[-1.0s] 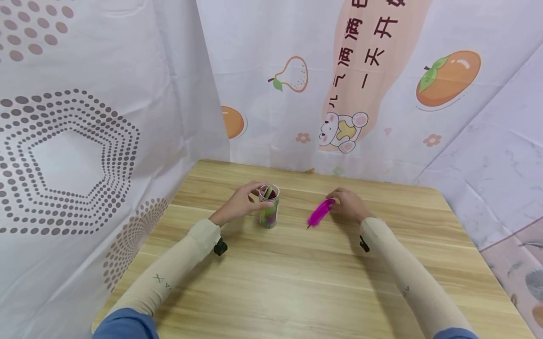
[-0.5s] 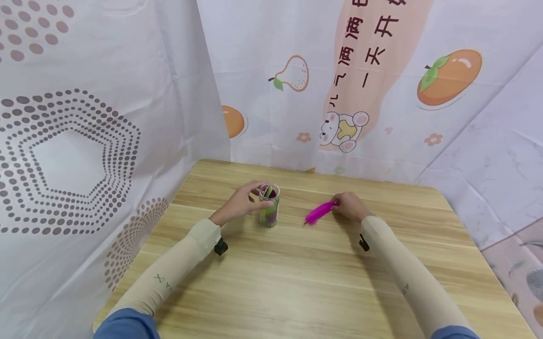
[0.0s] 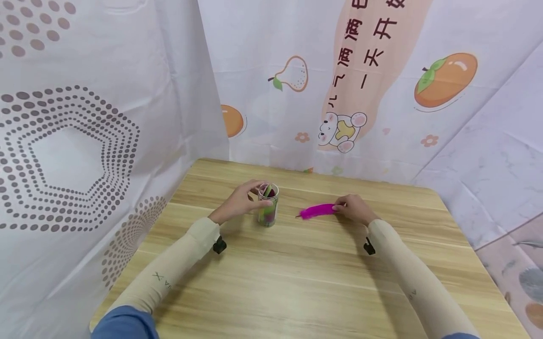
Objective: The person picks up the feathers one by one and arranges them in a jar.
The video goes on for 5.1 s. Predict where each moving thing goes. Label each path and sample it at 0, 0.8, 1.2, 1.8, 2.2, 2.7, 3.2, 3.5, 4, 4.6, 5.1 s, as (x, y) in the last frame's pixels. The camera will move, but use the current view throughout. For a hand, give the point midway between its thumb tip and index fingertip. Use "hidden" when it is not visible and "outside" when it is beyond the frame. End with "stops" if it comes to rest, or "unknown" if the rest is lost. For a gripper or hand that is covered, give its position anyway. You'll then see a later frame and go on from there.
magenta feather: (318, 210) (319, 200) (320, 198) (317, 192) (316, 189) (315, 183) (311, 179) (307, 175) (300, 171) (289, 173) (282, 175)
right hand: (333, 210) (337, 202) (339, 199) (337, 193) (337, 190) (336, 185) (333, 180) (329, 177) (321, 174) (309, 172) (302, 172)

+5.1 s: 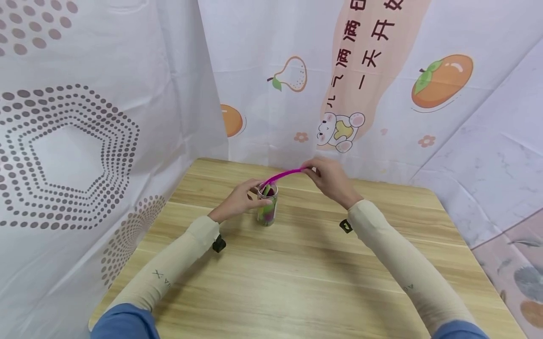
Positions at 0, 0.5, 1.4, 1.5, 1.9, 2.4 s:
magenta feather: (281, 174) (274, 179) (265, 188) (265, 188) (263, 189) (261, 191)
right hand: (301, 171) (286, 174) (269, 183) (269, 182) (265, 186) (261, 188)

